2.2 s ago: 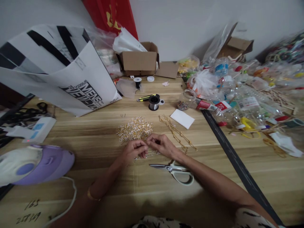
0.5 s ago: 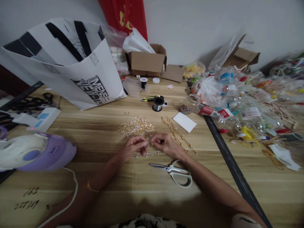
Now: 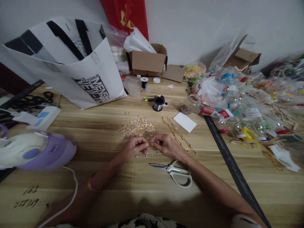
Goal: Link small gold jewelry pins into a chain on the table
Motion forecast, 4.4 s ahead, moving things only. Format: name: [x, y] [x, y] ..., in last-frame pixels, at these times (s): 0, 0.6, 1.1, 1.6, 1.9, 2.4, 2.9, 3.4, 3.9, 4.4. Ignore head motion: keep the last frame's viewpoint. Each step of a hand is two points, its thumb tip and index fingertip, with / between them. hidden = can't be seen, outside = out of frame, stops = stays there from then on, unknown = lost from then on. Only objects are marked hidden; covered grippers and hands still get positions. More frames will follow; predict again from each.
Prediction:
right hand: [152, 144]/[153, 147] [151, 146]/[151, 147] [155, 141]/[151, 137] [153, 143]/[149, 143] [153, 143]/[151, 145] [152, 145]/[149, 147] [151, 146]/[150, 147] [150, 146]/[147, 142] [150, 147]/[149, 145] [149, 146]/[149, 147]

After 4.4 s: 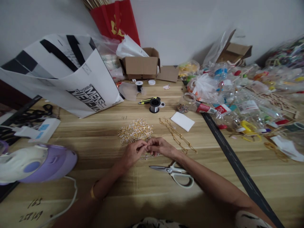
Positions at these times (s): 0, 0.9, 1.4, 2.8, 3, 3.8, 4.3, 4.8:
right hand: [146, 149]/[148, 150] [146, 147]/[147, 149] [146, 146]/[148, 149] [147, 142]/[150, 145] [147, 143]/[149, 146] [146, 146]/[147, 149] stops

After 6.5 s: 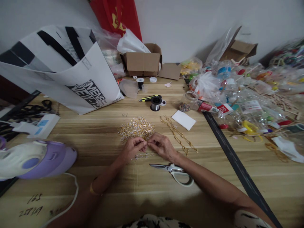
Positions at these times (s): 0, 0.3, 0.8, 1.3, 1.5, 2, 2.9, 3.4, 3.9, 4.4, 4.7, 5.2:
left hand: [148, 143]/[146, 148] [148, 142]/[146, 147] [148, 143]/[147, 146] [148, 144]/[147, 145] [148, 144]/[147, 145] [147, 145]/[147, 146] [147, 142]/[147, 144] [147, 143]/[147, 144] [148, 141]/[147, 144] [145, 139]/[144, 142] [144, 137]/[143, 140] [141, 134]/[141, 139]

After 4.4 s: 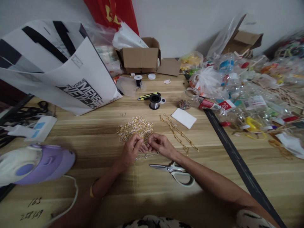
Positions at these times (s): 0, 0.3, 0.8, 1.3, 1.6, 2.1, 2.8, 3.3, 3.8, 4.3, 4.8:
left hand: [144, 140]/[142, 143] [143, 138]/[141, 141] [140, 135]/[139, 140] [145, 142]/[145, 139] [147, 145]/[146, 141] [146, 143]/[145, 144] stops

